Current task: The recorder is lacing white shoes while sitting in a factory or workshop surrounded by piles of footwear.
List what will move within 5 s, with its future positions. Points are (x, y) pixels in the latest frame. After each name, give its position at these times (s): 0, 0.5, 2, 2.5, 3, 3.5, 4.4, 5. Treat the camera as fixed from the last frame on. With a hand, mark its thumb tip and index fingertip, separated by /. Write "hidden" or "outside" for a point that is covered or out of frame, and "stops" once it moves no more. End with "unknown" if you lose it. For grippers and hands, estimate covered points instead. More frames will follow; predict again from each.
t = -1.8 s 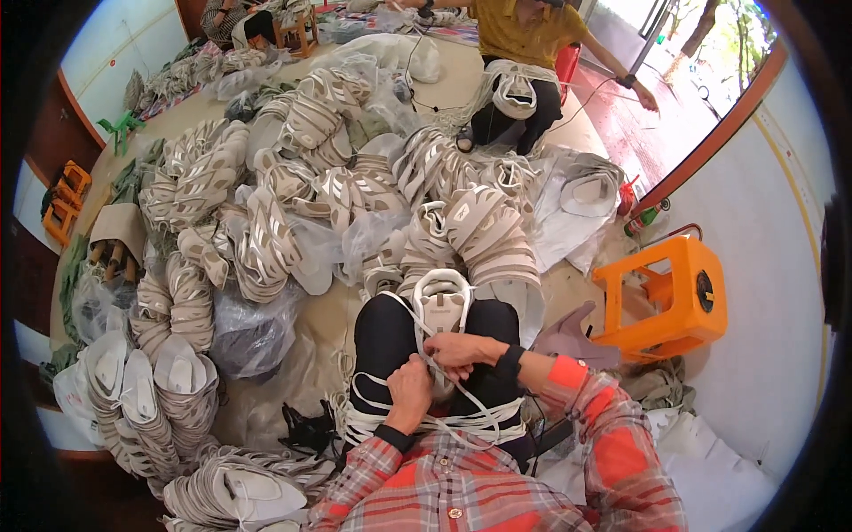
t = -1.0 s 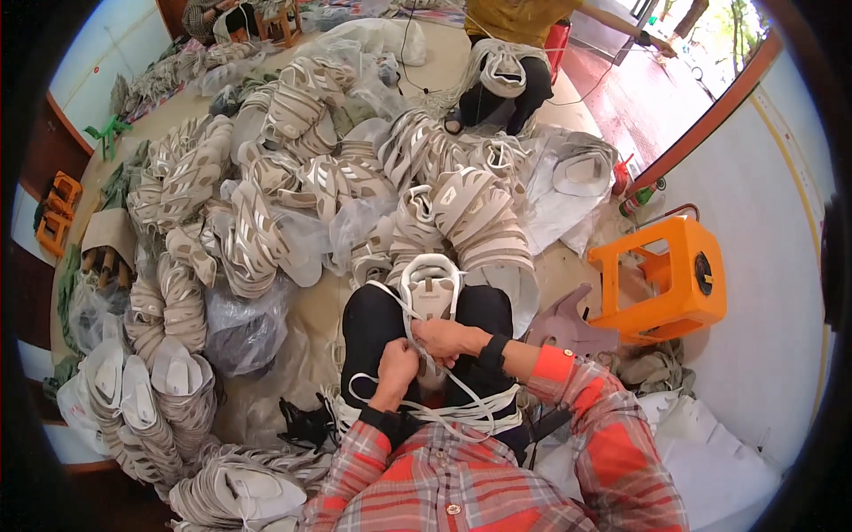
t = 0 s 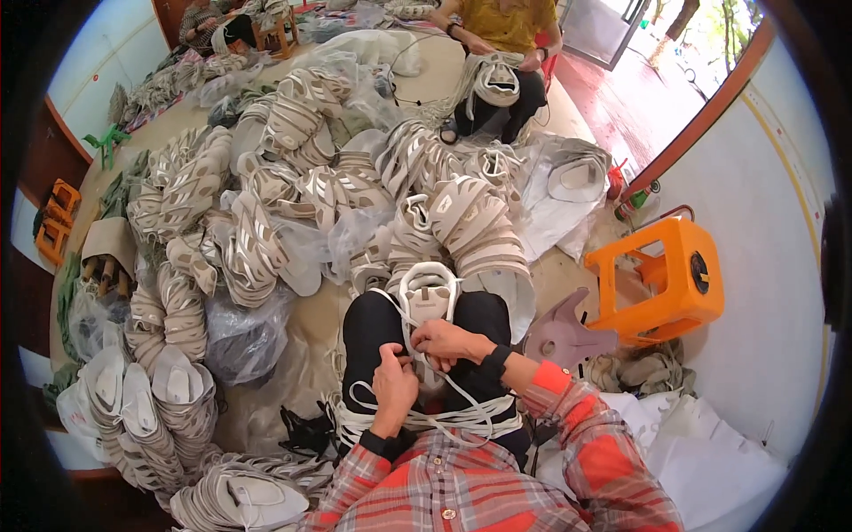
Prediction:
white and beige shoe upper: (429, 317) (428, 319) (421, 326) (425, 327) (424, 319) (421, 318) (426, 321) (431, 295)
white shoelace: (415, 355) (412, 354) (522, 359) (444, 345) (437, 351) (435, 340) (420, 328) (427, 331)
left hand: (410, 362)/(398, 347) (409, 359)/(399, 345) (409, 348)/(415, 334) (397, 342)/(399, 337) (429, 346)/(429, 340) (433, 343)/(430, 348) (394, 304)/(390, 297) (387, 342)/(393, 352)
right hand: (421, 348)/(419, 353) (417, 348)/(422, 350) (811, 319)/(804, 325) (497, 325)/(489, 317) (455, 355)/(455, 348) (445, 350)/(449, 344) (450, 356)/(451, 350) (416, 356)/(421, 351)

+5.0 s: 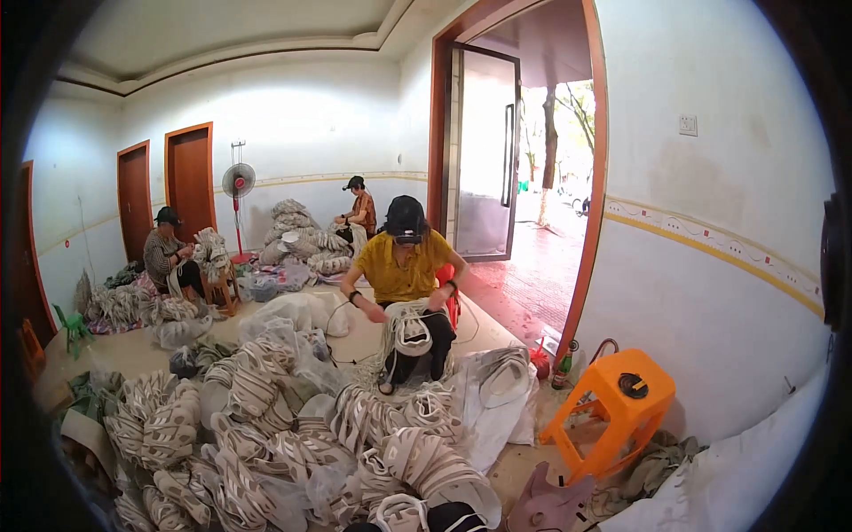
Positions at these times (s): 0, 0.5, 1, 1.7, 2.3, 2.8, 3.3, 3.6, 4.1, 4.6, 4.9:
white and beige shoe upper: (402, 516) (404, 528) outside outside stops
white shoelace: outside outside outside outside outside outside outside (446, 520) (435, 517) (472, 523) outside
right hand: outside outside outside outside outside outside (424, 504)/(426, 506) (573, 428)/(573, 429) (511, 436)/(502, 438) (687, 352)/(685, 355) (534, 479)/(531, 479)

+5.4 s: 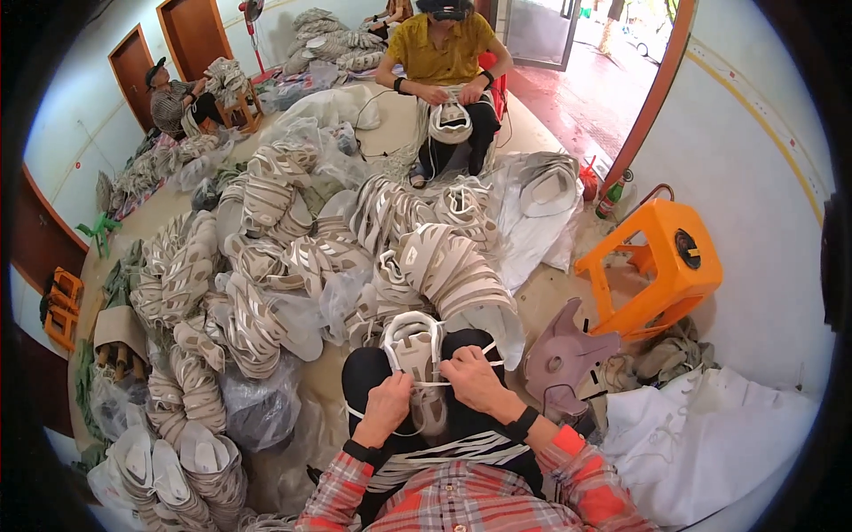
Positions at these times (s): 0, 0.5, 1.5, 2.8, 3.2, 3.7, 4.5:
white and beige shoe upper: (419, 368) (418, 370) (420, 355) (421, 358) (424, 373) (299, 440) (422, 368)
white shoelace: (429, 383) (420, 385) (434, 369) (399, 376) (336, 373) (381, 428) (429, 379)
left hand: (413, 392)/(409, 387) (403, 392)/(402, 397) (428, 375)/(429, 365) (373, 381)/(381, 387) (156, 372)/(158, 366) (315, 296)/(329, 281) (422, 341)/(433, 336)
right hand: (452, 376)/(449, 372) (440, 369)/(438, 362) (444, 374)/(446, 368) (416, 389)/(423, 379) (457, 398)/(453, 389) (239, 171)/(241, 223) (443, 374)/(441, 369)

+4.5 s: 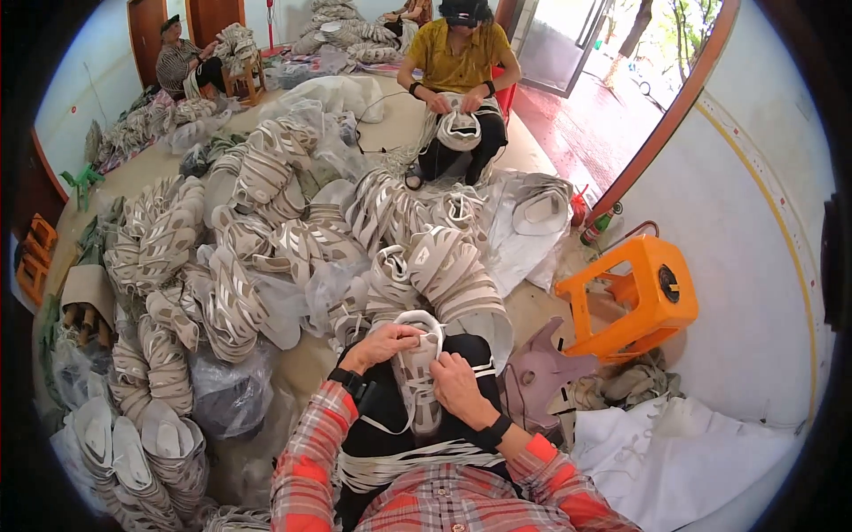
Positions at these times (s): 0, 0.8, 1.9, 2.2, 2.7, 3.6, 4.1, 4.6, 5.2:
white shoelace: (421, 380) (420, 377) (395, 404) (409, 398) (386, 391) (350, 377) (315, 396) (307, 433) (403, 419)
left hand: (418, 342)/(428, 338) (423, 341)/(432, 338) (413, 373)/(408, 368) (413, 370)/(413, 373) (418, 377)/(421, 380) (261, 395)/(265, 392) (222, 412)/(224, 408) (264, 379)/(269, 379) (389, 377)/(388, 378)
right hand: (436, 376)/(435, 372) (434, 373)/(434, 368) (344, 511)/(331, 505) (401, 480)/(394, 472) (433, 383)/(429, 378) (451, 343)/(448, 340) (396, 380)/(409, 391) (361, 489)/(372, 478) (421, 371)/(418, 368)

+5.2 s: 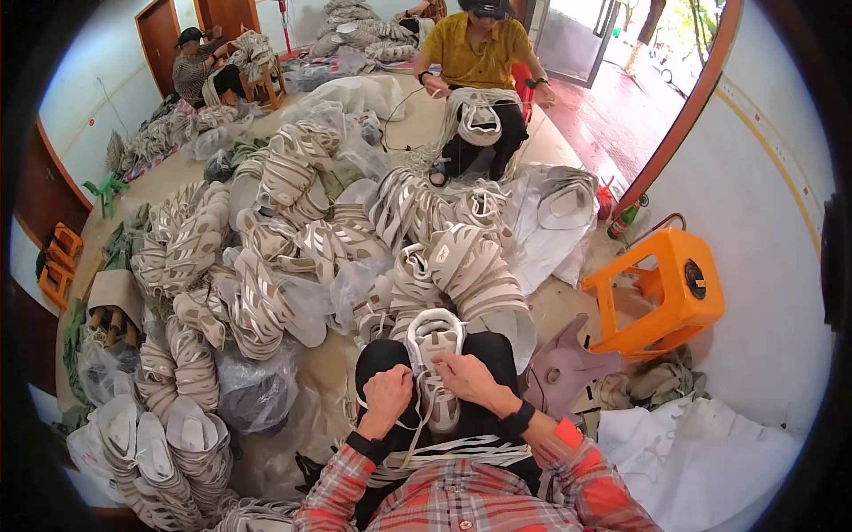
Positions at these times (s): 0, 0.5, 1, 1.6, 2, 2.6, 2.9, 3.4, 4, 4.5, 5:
white shoelace: (421, 415) (421, 387) (423, 384) (404, 370) (517, 348) (450, 373) (447, 369) (451, 375) (440, 361) (459, 360) (464, 369)
left hand: (409, 373)/(408, 373) (412, 369)/(405, 373) (417, 370)/(406, 370) (376, 385)/(377, 364) (416, 358)/(419, 337) (439, 359)/(439, 352) (443, 358)/(444, 353) (450, 358)/(452, 352) (391, 355)/(394, 360) (412, 351)/(415, 341) (453, 346)/(453, 340)
right hand: (439, 367)/(437, 364) (427, 363)/(417, 361) (424, 360)/(426, 361) (457, 320)/(462, 323) (692, 297)/(686, 296) (467, 355)/(466, 352) (458, 354)/(460, 353) (465, 354)/(466, 347) (472, 365)/(479, 356) (480, 374)/(484, 369) (485, 402)/(485, 400)

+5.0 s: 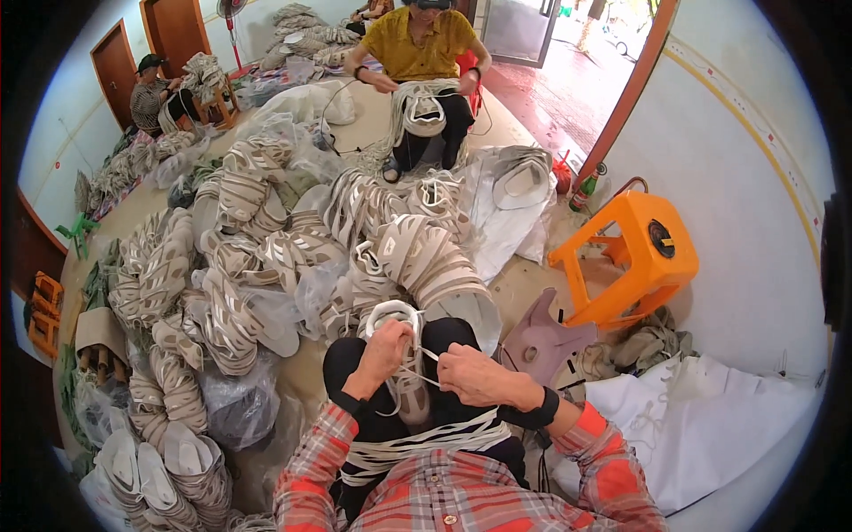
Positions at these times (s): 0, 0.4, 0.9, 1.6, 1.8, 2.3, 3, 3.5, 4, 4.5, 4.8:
white and beige shoe upper: (403, 359) (398, 362) (400, 360) (400, 353) (400, 354) (396, 339) (396, 357) stops
white shoelace: (426, 359) (422, 363) (341, 357) (353, 361) (324, 375) (351, 383) (390, 393) (388, 368) (386, 368) (374, 353) (396, 342)
left hand: (412, 338)/(412, 332) (394, 339)/(388, 346) (271, 356)/(259, 346) (317, 369)/(322, 366) (253, 396)/(257, 393) (286, 379)/(288, 374) (371, 357)/(370, 357) (376, 349)/(371, 353) (371, 349)/(367, 353) (347, 366)/(355, 351) (355, 361)/(351, 352)
right hand: (451, 390)/(450, 388) (455, 387)/(453, 387) (423, 335)/(420, 327) (393, 349)/(387, 351) (387, 360)/(395, 363) (341, 444)/(350, 436) (397, 350)/(397, 343) (385, 348)/(377, 345) (385, 346)/(379, 345) (398, 316)/(397, 315) (468, 288)/(468, 289)

